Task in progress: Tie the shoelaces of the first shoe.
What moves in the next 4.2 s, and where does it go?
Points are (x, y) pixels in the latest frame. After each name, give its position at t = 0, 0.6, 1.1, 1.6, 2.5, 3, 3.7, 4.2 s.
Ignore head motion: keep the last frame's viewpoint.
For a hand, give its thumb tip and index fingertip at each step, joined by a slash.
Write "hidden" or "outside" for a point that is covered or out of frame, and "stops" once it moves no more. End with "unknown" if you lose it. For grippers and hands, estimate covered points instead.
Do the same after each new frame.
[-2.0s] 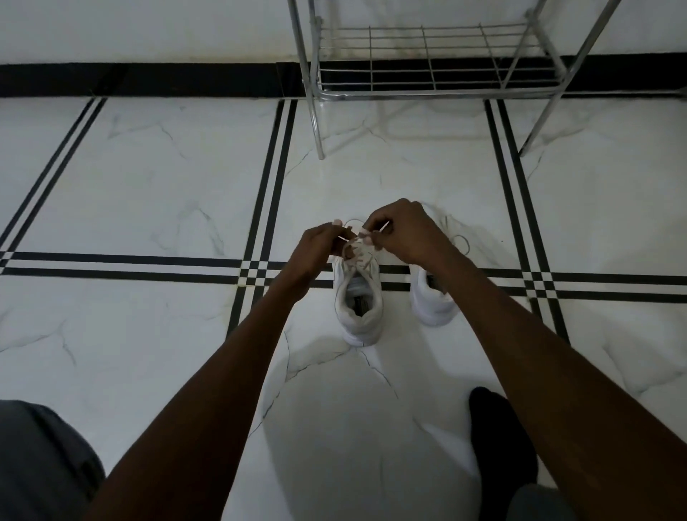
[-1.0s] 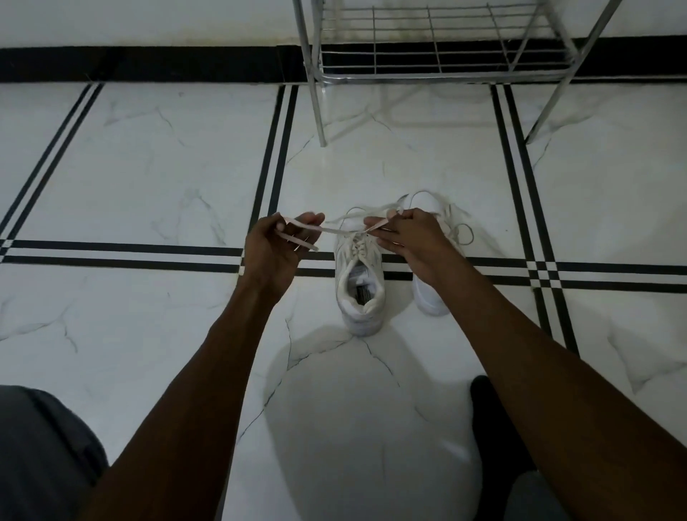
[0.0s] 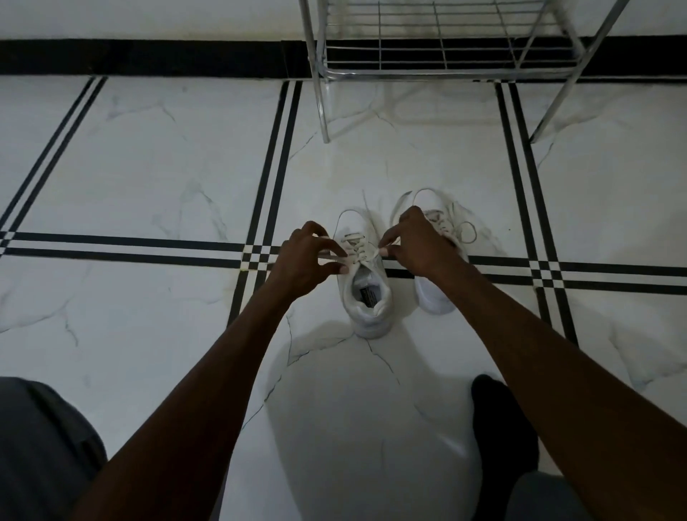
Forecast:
left hand: (347, 273)/(344, 255) (330, 264)/(338, 256) (317, 270)/(332, 272) (328, 271)/(336, 270) (318, 231)/(334, 248) (337, 220)/(347, 222) (343, 232)/(356, 217) (348, 235)/(334, 209)
right hand: (378, 254)/(383, 243) (393, 261)/(390, 266) (393, 258)/(393, 267) (385, 263)/(384, 270) (384, 209)/(379, 226) (372, 235)/(358, 215) (358, 228)/(365, 226) (354, 222)/(352, 227)

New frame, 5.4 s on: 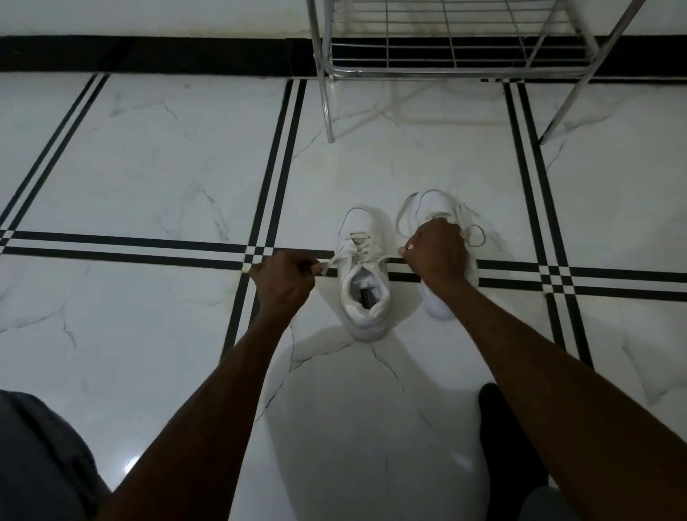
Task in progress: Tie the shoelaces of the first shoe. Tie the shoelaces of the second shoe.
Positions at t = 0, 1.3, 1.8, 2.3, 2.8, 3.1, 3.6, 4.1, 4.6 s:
white lace-up sneaker: (363, 272) (366, 273) (365, 275) (364, 275) (361, 271) (344, 267) (363, 284) stops
white lace-up sneaker: (440, 242) (440, 242) (440, 242) (440, 242) (440, 242) (440, 242) (446, 253) (441, 252) (428, 261)
left hand: (307, 267)/(318, 263) (342, 270)/(352, 245) (325, 274)/(334, 266) (323, 283)/(340, 269) (325, 256)/(328, 267) (312, 244)/(318, 251) (429, 231)/(425, 250) (436, 233)/(432, 236) (417, 233)/(416, 236)
right hand: (400, 252)/(417, 248) (386, 264)/(375, 256) (388, 266)/(383, 256) (394, 268)/(393, 274) (387, 264)/(388, 266) (365, 259)/(370, 267) (469, 228)/(472, 244) (448, 232)/(451, 232) (447, 235)/(449, 241)

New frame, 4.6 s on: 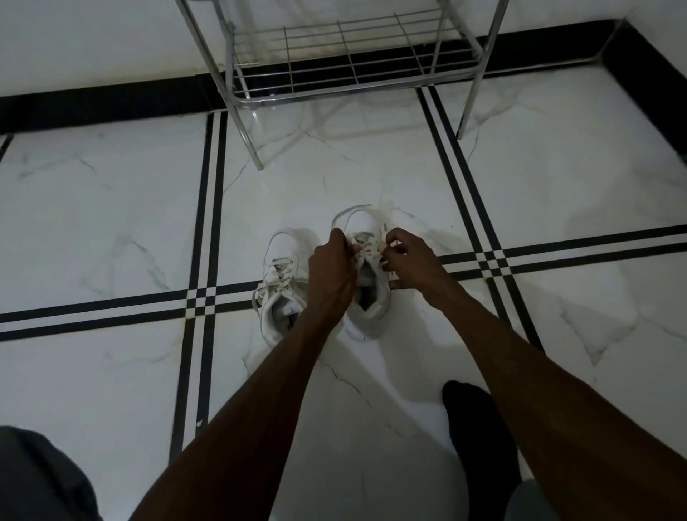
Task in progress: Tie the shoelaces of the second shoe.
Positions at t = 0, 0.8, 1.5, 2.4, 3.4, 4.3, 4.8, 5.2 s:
left hand: (348, 248)/(347, 252) (343, 204)/(350, 215) (347, 215)/(364, 236) (300, 217)/(299, 228) (350, 259)/(344, 259) (334, 264)/(339, 272) unknown
right hand: (377, 245)/(381, 250) (369, 218)/(361, 218) (372, 226)/(375, 221) (398, 224)/(387, 231) (388, 264)/(387, 265) (399, 268)/(397, 270) (388, 265)/(391, 266) (389, 267)/(391, 269)

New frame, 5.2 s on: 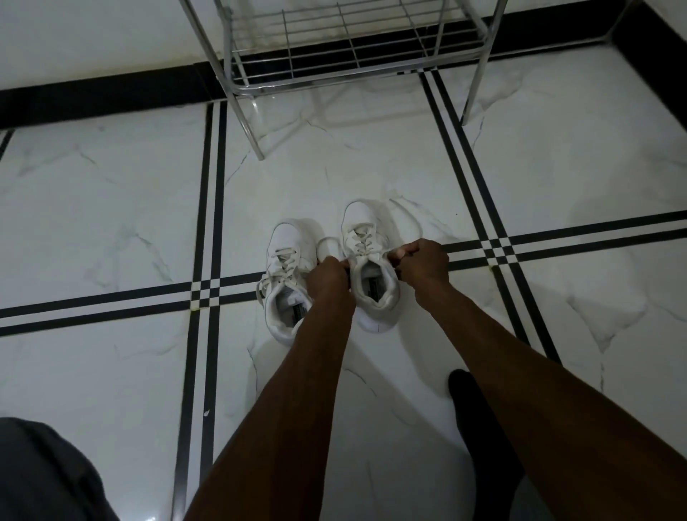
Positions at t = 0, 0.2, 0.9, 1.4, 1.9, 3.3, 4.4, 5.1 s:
right hand: (393, 255)/(395, 258) (401, 255)/(398, 257) (385, 217)/(370, 205) (365, 226)/(374, 220) (364, 217)/(366, 217) (410, 238)/(422, 248) (422, 257)/(430, 255) (402, 256)/(385, 250)

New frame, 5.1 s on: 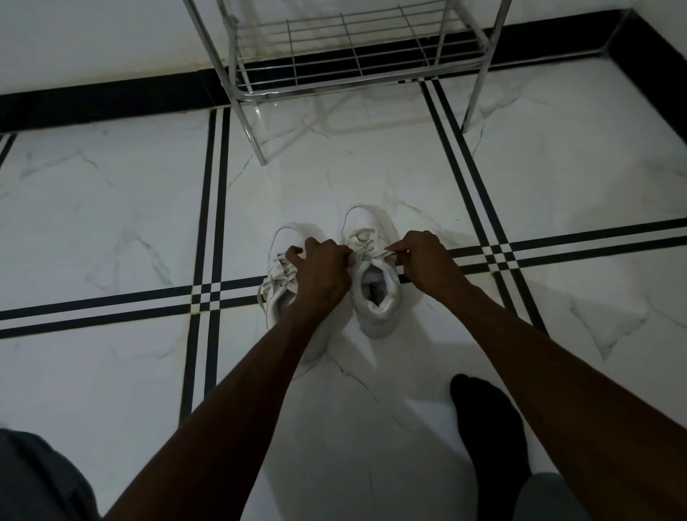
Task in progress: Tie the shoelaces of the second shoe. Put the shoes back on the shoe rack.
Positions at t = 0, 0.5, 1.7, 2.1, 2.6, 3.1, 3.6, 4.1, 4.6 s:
white lace-up sneaker: (286, 279) (286, 279) (291, 290) (296, 285) (306, 242) outside outside outside outside
white lace-up sneaker: (370, 270) (369, 271) (347, 278) (344, 279) (355, 237) outside outside outside outside
left hand: (336, 271)/(346, 270) (330, 284)/(333, 280) (288, 306)/(272, 281) (287, 301)/(274, 278) (300, 261)/(285, 235) outside outside outside outside
right hand: (404, 261)/(387, 256) (413, 258)/(402, 265) (357, 294)/(361, 255) (354, 295)/(362, 257) (368, 254)/(375, 218) outside outside outside outside

